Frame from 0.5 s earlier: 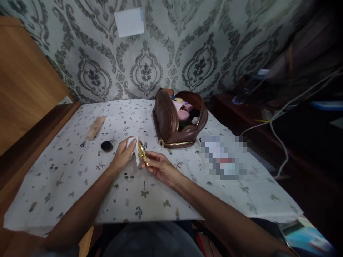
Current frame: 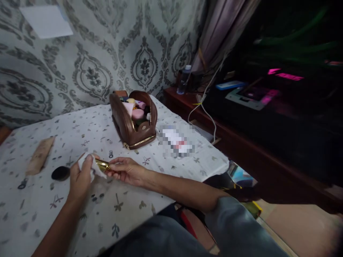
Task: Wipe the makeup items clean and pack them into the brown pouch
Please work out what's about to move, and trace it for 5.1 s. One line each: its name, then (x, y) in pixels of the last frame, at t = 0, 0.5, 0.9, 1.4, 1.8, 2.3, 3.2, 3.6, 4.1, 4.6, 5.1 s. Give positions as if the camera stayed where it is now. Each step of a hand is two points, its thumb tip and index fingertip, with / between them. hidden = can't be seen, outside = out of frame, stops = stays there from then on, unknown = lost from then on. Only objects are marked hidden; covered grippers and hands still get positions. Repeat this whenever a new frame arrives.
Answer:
gold cosmetic tube: (104, 166) (108, 167) (148, 113) (139, 118) (133, 126) (134, 123) (134, 121) (134, 121) (134, 121) (134, 121) hidden
white wipe: (91, 166) (105, 172) hidden hidden hidden hidden hidden (126, 162) stops
pale yellow round container: (131, 101) (131, 101) (131, 101) (131, 101) (131, 101) (131, 101) (131, 101) (131, 101) (131, 101) (137, 103) (138, 120)
left hand: (91, 155)/(96, 160) (116, 163)/(111, 152) (128, 143)/(138, 130) (125, 140)/(139, 123) (126, 145)/(137, 128) (123, 155)/(129, 149) (126, 160)/(130, 155) stops
right hand: (109, 165)/(111, 163) (117, 158)/(114, 154) (151, 105)/(157, 101) (145, 109)/(142, 106) (137, 119)/(135, 119) (139, 119)/(139, 121) (147, 132)/(146, 136) (142, 131)/(144, 134) (134, 101)/(132, 101) (138, 103)/(136, 101) (141, 122)/(137, 119)

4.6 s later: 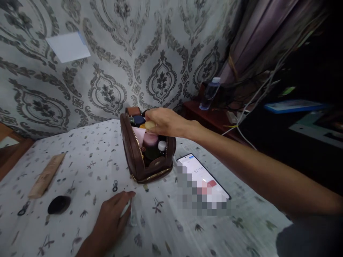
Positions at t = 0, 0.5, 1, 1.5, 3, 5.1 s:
white wipe: (129, 210) (128, 208) (128, 209) (127, 208) (60, 212) (104, 208)
round jar with black lid: (59, 205) (59, 205) (59, 205) (59, 205) hidden (115, 197)
pale yellow round container: (150, 126) (149, 150) (149, 156) stops
left hand: (129, 204)/(135, 195) (129, 202)/(136, 195) (130, 202)/(136, 195) (130, 202)/(136, 195) (59, 209)/(65, 195) (104, 194)/(112, 188)
right hand: (150, 129)/(148, 125) (152, 156)/(147, 151) (150, 164)/(147, 156) (151, 163)/(149, 157) outside/(89, 249) (101, 229)/(109, 203)

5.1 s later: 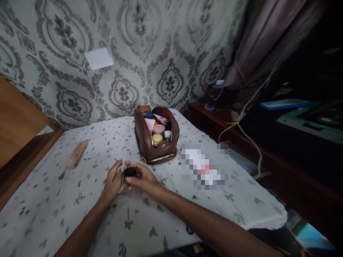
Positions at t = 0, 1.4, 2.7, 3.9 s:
white wipe: (123, 176) (124, 173) hidden (125, 183)
round jar with black lid: (130, 173) (128, 172) (128, 182) (130, 179)
left hand: (124, 165)/(128, 164) (125, 168)/(133, 162) (123, 168)/(126, 175) (127, 168)/(129, 170)
right hand: (125, 179)/(128, 170) (129, 171)/(131, 167) (126, 182)/(125, 175) (130, 179)/(129, 166)

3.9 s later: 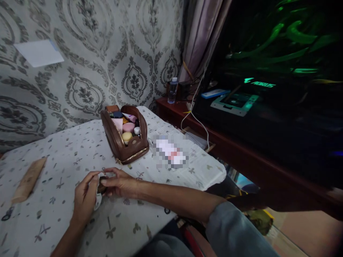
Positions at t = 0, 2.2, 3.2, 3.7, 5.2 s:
white wipe: (99, 191) (85, 190) (96, 176) (93, 180) (96, 185)
round jar with black lid: (102, 185) (98, 194) (100, 179) (103, 183) (100, 192)
left hand: (99, 175)/(103, 176) (77, 170)/(86, 174) (110, 177)/(103, 169) (98, 175)/(100, 175) (98, 178)/(106, 181)
right hand: (102, 185)/(103, 172) (96, 199)/(96, 186) (100, 178)/(108, 175) (99, 179)/(102, 174) (93, 197)/(97, 181)

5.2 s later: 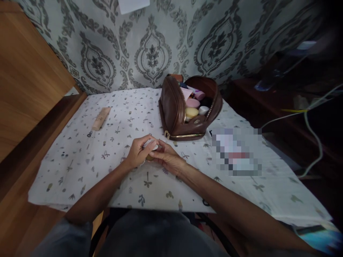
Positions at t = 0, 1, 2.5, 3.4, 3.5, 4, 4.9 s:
white wipe: (151, 145) (145, 142) (149, 144) (146, 142) (146, 141) (149, 140) (186, 109)
round jar with black lid: (152, 152) (147, 153) (147, 153) (146, 154) (146, 154) (150, 146) (235, 136)
left hand: (156, 140)/(158, 146) (145, 131)/(150, 140) (146, 132)/(151, 138) (147, 128)/(147, 135) (148, 128)/(148, 136) (145, 131)/(149, 137) (189, 109)/(196, 106)
right hand: (148, 153)/(149, 142) (144, 157)/(146, 151) (148, 153)/(149, 147) (147, 157)/(147, 150) (147, 156)/(147, 148) (158, 143)/(154, 143) (250, 142)/(224, 125)

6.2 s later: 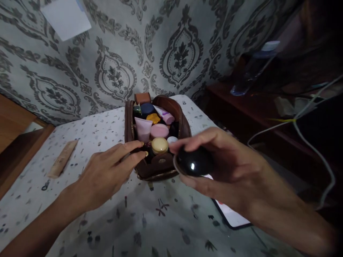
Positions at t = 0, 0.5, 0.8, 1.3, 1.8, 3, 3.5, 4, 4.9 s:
white wipe: hidden hidden hidden hidden hidden (125, 161) (124, 162) (127, 165) (110, 169)
round jar with black lid: (193, 161) (149, 135) (145, 136) (142, 135) (146, 144) hidden hidden hidden hidden
pale yellow round container: (159, 146) (159, 146) (159, 146) (159, 146) hidden (155, 152) (154, 152) stops
left hand: (130, 162)/(145, 155) (134, 163)/(141, 160) (135, 163)/(141, 162) (134, 161)/(140, 159) (133, 157)/(138, 151) (140, 159)/(133, 145) (139, 159)/(133, 144) (144, 165)/(133, 144) (116, 169)/(115, 162)
right hand: (180, 176)/(183, 151) (147, 143)/(142, 134) (144, 143)/(137, 135) (138, 144)/(131, 137) (146, 150)/(140, 142) (151, 161)/(156, 155) (152, 161)/(152, 151) (163, 163)/(154, 152) (164, 169)/(154, 156)

